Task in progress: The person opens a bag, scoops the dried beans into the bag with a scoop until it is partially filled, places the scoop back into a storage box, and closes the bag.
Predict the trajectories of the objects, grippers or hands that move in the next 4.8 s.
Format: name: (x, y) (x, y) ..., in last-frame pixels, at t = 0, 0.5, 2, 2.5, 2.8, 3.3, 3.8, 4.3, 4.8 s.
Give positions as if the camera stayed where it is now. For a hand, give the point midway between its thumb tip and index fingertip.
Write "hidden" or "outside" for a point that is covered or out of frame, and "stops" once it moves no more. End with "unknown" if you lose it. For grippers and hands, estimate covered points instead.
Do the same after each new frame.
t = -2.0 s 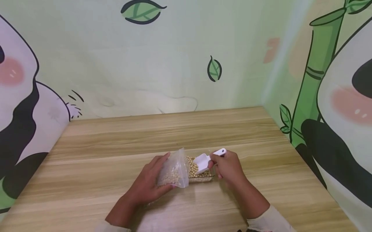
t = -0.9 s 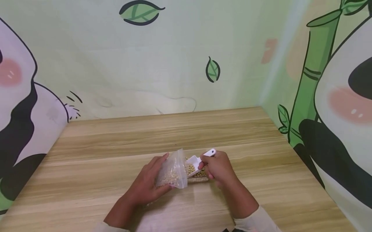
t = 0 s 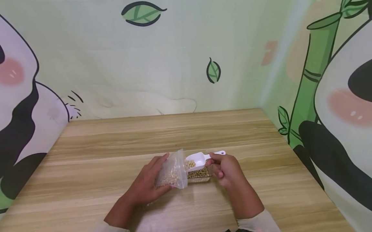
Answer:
right hand: (206, 153) (213, 150) (207, 148) (205, 151) (200, 157) (204, 153) stops

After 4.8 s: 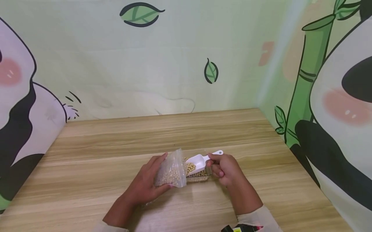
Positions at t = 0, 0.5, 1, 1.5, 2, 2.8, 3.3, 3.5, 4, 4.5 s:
white plastic scoop: (200, 162) (201, 160) (202, 159) (202, 157) (198, 157) (195, 155) (202, 151) (207, 150) (204, 155) (203, 158)
right hand: (205, 153) (208, 153) (211, 151) (212, 149) (206, 149) (200, 147) (209, 145) (211, 144) (202, 150) (200, 151)

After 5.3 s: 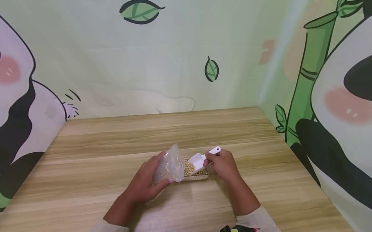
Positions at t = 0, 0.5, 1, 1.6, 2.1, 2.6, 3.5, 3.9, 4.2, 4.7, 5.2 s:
white plastic scoop: (201, 160) (200, 161) (200, 159) (204, 153) (197, 153) (196, 153) (206, 153) (205, 155) (206, 154) (203, 161) (200, 161)
right hand: (202, 152) (203, 152) (206, 151) (213, 147) (203, 144) (200, 145) (203, 147) (200, 152) stops

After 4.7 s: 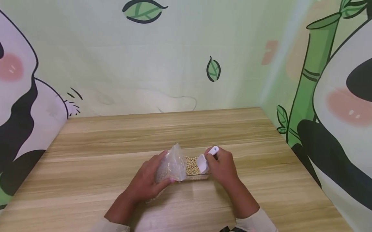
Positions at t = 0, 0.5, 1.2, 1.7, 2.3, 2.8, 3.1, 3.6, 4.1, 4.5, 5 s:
white plastic scoop: (204, 160) (201, 161) (198, 161) (198, 162) (197, 159) (199, 157) (200, 154) (203, 149) (196, 152) (202, 151) (210, 150)
right hand: (202, 152) (201, 152) (198, 154) (198, 155) (200, 153) (203, 151) (207, 148) (210, 142) (201, 145) (206, 143) (208, 144)

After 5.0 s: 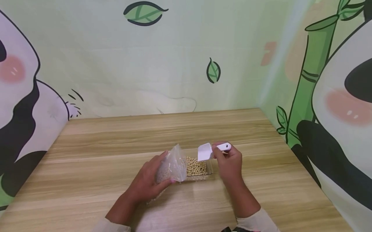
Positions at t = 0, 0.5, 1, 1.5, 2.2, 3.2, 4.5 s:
white plastic scoop: (210, 151) (208, 155) (203, 160) (199, 161) (196, 163) (196, 158) (202, 150)
right hand: (209, 144) (201, 153) (202, 152) (199, 155) (195, 158) (199, 154) (210, 147)

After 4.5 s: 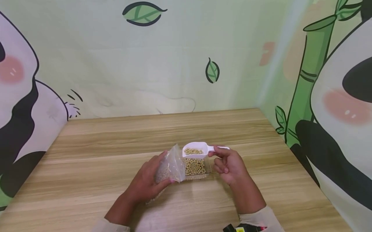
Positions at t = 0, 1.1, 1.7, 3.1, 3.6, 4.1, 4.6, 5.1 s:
white plastic scoop: (201, 150) (203, 149) (204, 157) (199, 162) (197, 163) (195, 164) stops
right hand: (210, 146) (208, 145) (201, 154) (200, 156) (197, 158) (196, 159) stops

